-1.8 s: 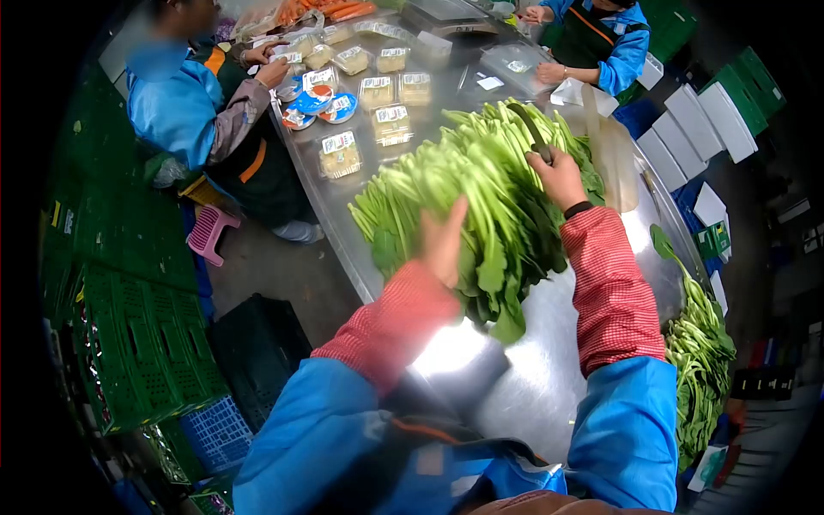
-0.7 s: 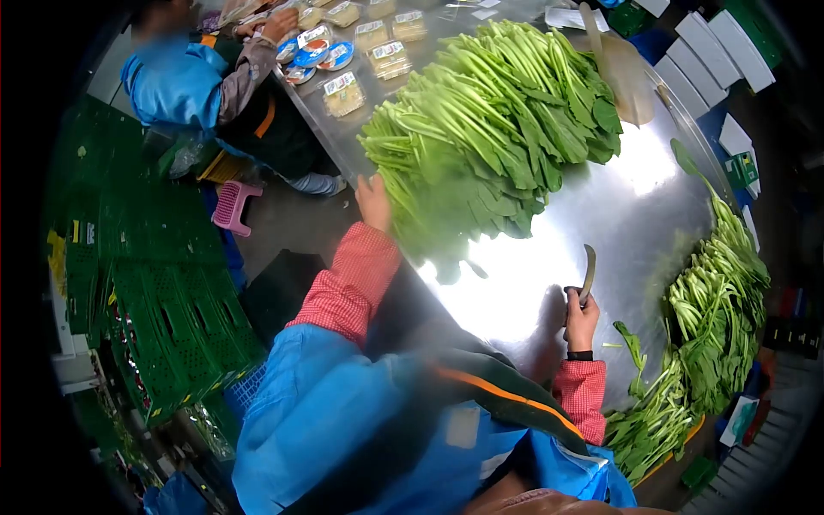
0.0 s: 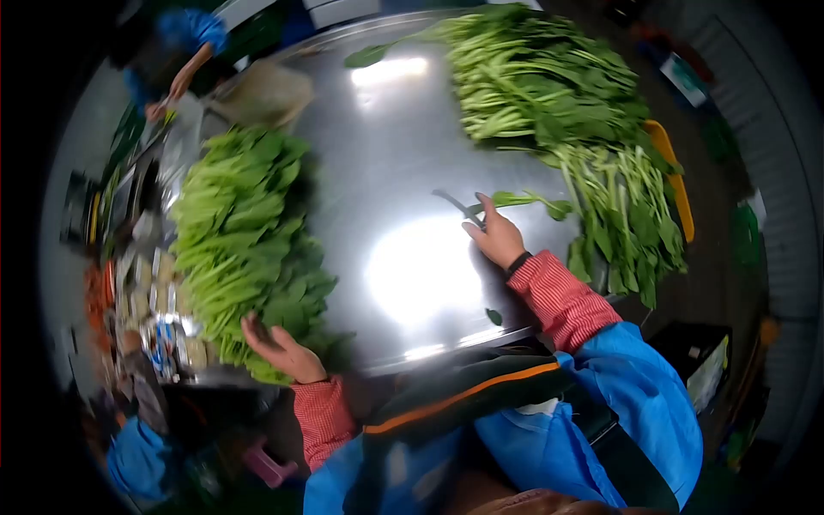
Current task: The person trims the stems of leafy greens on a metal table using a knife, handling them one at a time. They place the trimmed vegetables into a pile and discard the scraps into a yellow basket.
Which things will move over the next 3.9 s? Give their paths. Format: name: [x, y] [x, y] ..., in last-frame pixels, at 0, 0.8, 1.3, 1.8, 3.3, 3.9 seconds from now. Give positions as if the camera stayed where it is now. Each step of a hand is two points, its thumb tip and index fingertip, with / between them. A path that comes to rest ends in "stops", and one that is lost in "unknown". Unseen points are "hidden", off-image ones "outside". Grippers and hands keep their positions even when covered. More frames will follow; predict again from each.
curved knife: [463, 210] [637, 168] [679, 160] [594, 27] [612, 103] [616, 152]
heap of stem and leaf scraps: [621, 212] [661, 186] [663, 158] hidden [669, 187] [669, 187]
bunch of untrimmed greens: hidden hidden hidden [565, 84] [588, 84] [588, 169]
left hand: [273, 328]/[243, 319] [604, 241]/[595, 212] [620, 209]/[612, 200] [554, 106]/[546, 120] [595, 103]/[591, 99] [534, 179]/[522, 166]
right hand: [468, 225]/[482, 197] [631, 207]/[637, 189] [675, 159]/[677, 159] [596, 35]/[601, 26] [617, 115]/[620, 116] [619, 164]/[619, 160]

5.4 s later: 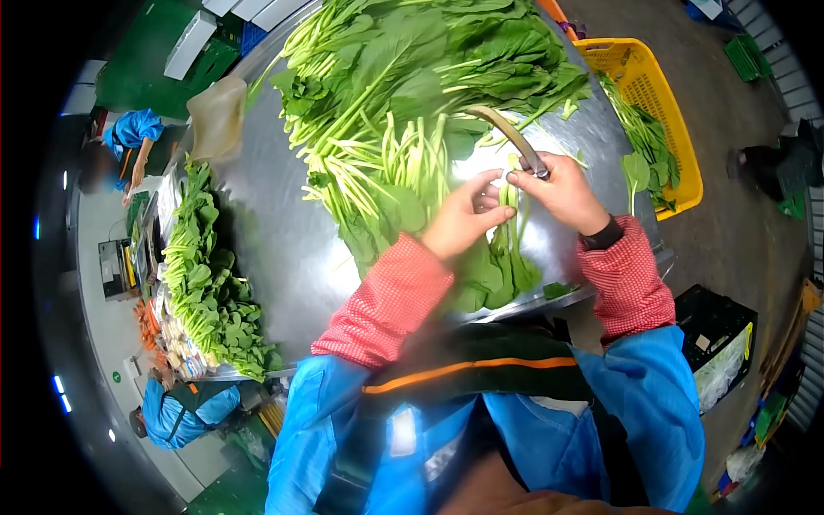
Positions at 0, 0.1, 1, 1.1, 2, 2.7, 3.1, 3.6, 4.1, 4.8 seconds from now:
curved knife: [515, 136] [525, 143] [419, 122] [414, 118] [513, 141] [469, 105] [494, 147] [517, 110] [536, 82] [507, 140]
small bunch of leafy stalks: [502, 238] [485, 246] [402, 250] [394, 252] [462, 243] [400, 241] [461, 228] [452, 240] [390, 257] [306, 310]
left hand: [512, 217]/[500, 174] [504, 213]/[502, 178] [392, 213]/[399, 218] [396, 207]/[391, 217] [483, 194]/[483, 172] [417, 189]/[408, 171] [479, 178]/[479, 159] [472, 175]/[466, 162] [418, 200]/[420, 174] [351, 254]/[317, 233]
right hand: [513, 176]/[524, 179] [526, 179]/[538, 182] [416, 142]/[437, 139] [410, 144]/[427, 145] [512, 170]/[513, 160] [449, 146]/[469, 148] [518, 153]/[518, 145] [505, 157]/[503, 142] [520, 143]/[528, 146] [511, 161]/[530, 162]

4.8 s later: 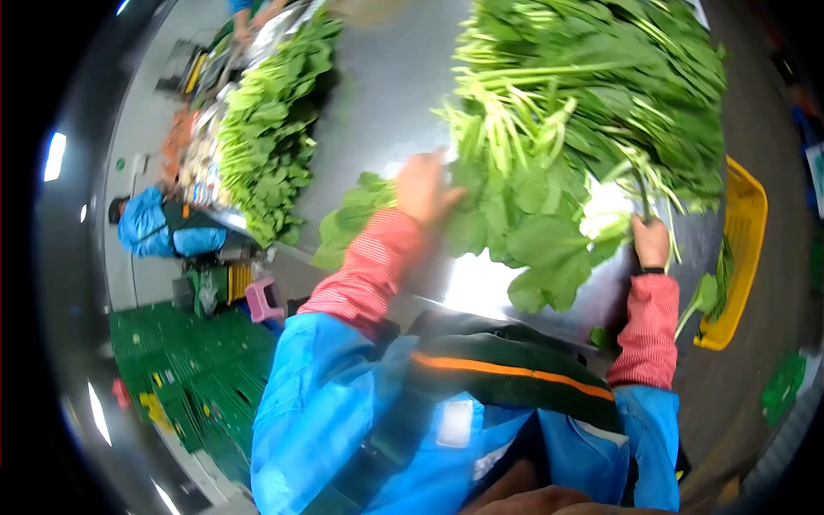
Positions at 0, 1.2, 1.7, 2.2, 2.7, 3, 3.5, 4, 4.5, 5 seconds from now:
curved knife: [642, 196] [669, 231] [599, 152] [587, 138] [624, 206] [650, 203] [633, 160] [523, 135] [538, 140] [604, 174]
small bunch of leafy stalks: hidden [581, 286] [536, 254] [521, 208] [555, 253] [555, 263] [540, 255] [389, 203] [375, 205] [375, 205]
small bunch of leafy stalks: hidden hidden hidden hidden hidden hidden hidden hidden [518, 177] [547, 208]
left hand: [460, 191]/[442, 150] [628, 239]/[632, 224] [560, 167]/[560, 175] [556, 167]/[551, 142] [605, 206]/[603, 205] [600, 214]/[599, 208] [580, 217]/[588, 189] [406, 162]/[390, 129] [507, 143]/[498, 124] [571, 166]/[575, 159]
right hand: [636, 215]/[645, 225] [668, 250]/[668, 249] [593, 172]/[599, 175] [571, 164]/[577, 154] [630, 216]/[635, 212] [627, 227]/[626, 214] [606, 185]/[597, 190] [520, 156]/[535, 151] [531, 168]/[542, 163] [602, 195]/[609, 191]

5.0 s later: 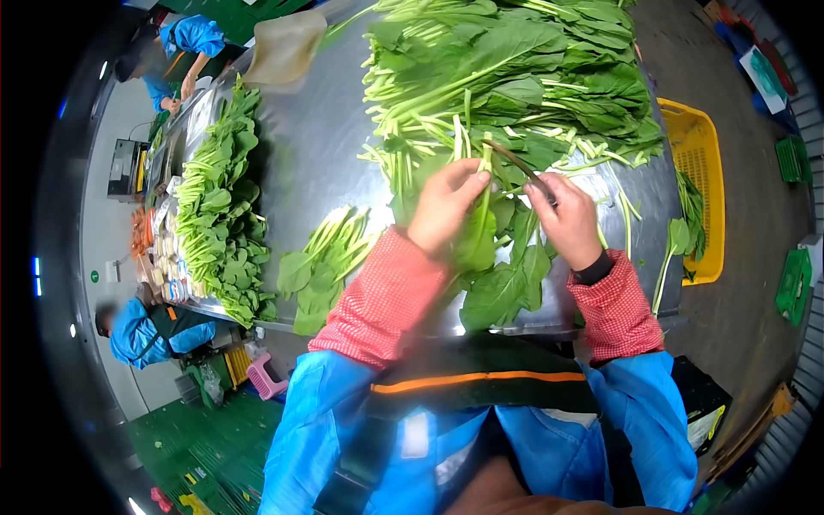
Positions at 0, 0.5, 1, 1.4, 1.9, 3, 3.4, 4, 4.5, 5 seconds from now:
curved knife: [524, 169] [511, 186] [469, 139] [520, 171] [477, 143] [520, 153] [481, 169] [411, 154] [488, 180] [470, 174]
small bunch of leafy stalks: [478, 221] [466, 259] [424, 244] [470, 236] [448, 254] [445, 247] [326, 248] [308, 262] stops
single leafy stalk: hidden hidden hidden hidden hidden hidden [398, 217] [408, 214] [448, 249] [331, 261]
left hand: [487, 174]/[492, 165] [487, 196]/[500, 190] [434, 169]/[434, 172] [485, 174]/[481, 164] [443, 183]/[447, 185] [477, 185]/[482, 175] [329, 187]/[316, 179] [376, 198]/[365, 184] [454, 193]/[461, 184] [451, 218]/[453, 204]
right hand: [527, 190]/[535, 184] [514, 203]/[518, 193] [464, 166]/[473, 167] [515, 174]/[522, 170] [483, 162]/[491, 149] [509, 192]/[515, 168] [487, 191]/[497, 187] [413, 180]/[421, 165] [490, 187]/[494, 180] [466, 210]/[476, 216]

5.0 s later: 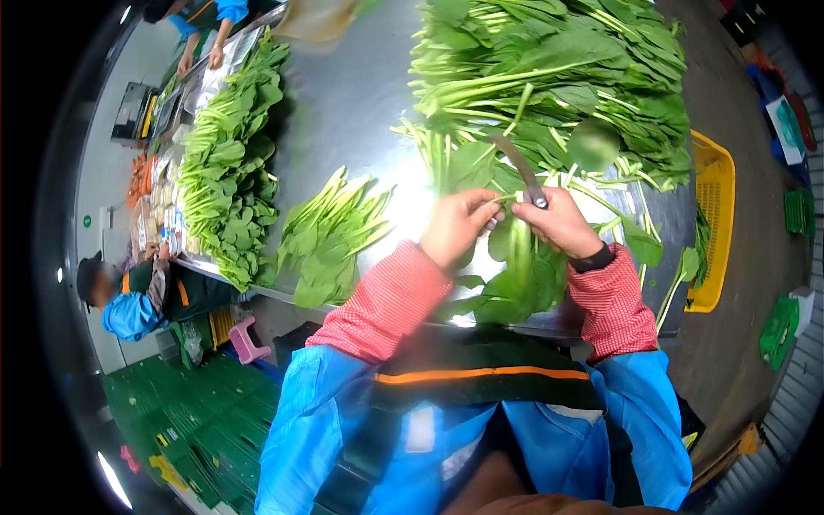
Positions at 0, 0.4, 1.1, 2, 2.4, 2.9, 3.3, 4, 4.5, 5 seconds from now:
curved knife: [524, 170] [454, 131] [494, 156] [531, 172] [486, 150] [484, 127] [580, 148] [710, 131] [545, 155] [454, 155]
small bunch of leafy stalks: [518, 251] [435, 256] [453, 230] [486, 241] [458, 256] [437, 229] [494, 234] [493, 228] [467, 253] [414, 255]
left hand: [496, 210]/[497, 196] [444, 201]/[445, 189] [469, 165]/[464, 151] [517, 216]/[500, 163] [452, 209]/[464, 206] [440, 171]/[442, 158] [544, 168]/[545, 152] [526, 150]/[527, 112] [499, 228]/[505, 203] [410, 187]/[405, 191]
right hand: [515, 206]/[522, 213] [449, 158]/[461, 166] [491, 186]/[498, 181] [530, 201]/[537, 196] [491, 164]/[503, 153] [487, 144]/[497, 135] [576, 173]/[581, 167] [656, 150]/[653, 142] [545, 198]/[553, 203] [461, 171]/[473, 166]

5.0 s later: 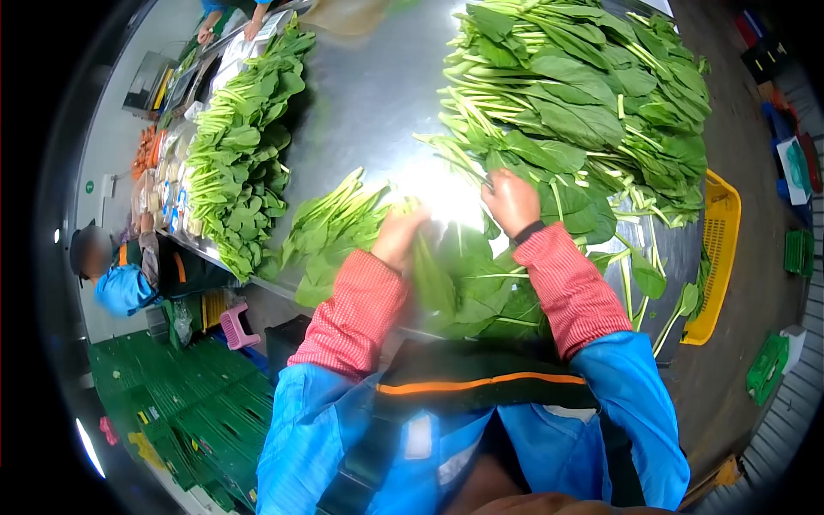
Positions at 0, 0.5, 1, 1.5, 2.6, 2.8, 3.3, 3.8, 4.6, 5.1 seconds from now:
curved knife: [478, 171] [546, 211] [622, 192] [673, 161] [495, 133] [518, 177] [538, 210] [551, 180] [585, 169] [612, 160]
small bunch of leafy stalks: [429, 268] [468, 250] [499, 266] [477, 249] [343, 242] stops
single leafy stalk: hidden hidden hidden hidden [480, 144] [494, 197] [500, 259] [469, 264] [461, 242] hidden
thick leafy stalk: hidden hidden hidden hidden hidden hidden [519, 161] [519, 161] [503, 160] [540, 187]
left hand: [434, 201]/[428, 204] [497, 177]/[491, 171] [554, 227]/[551, 197] [538, 203]/[530, 154] [425, 168]/[416, 150] [465, 149]/[471, 148] [508, 216]/[513, 209] [482, 207]/[485, 203] [462, 162]/[466, 162] [507, 134]/[508, 118]
right hand: [484, 188]/[495, 185] [544, 226]/[549, 217] [607, 219]/[609, 207] [639, 195]/[642, 199] [501, 156]/[507, 151] [512, 206]/[516, 198] [544, 212]/[548, 207] [538, 225]/[540, 232] [525, 183]/[538, 173] [610, 180]/[614, 176]

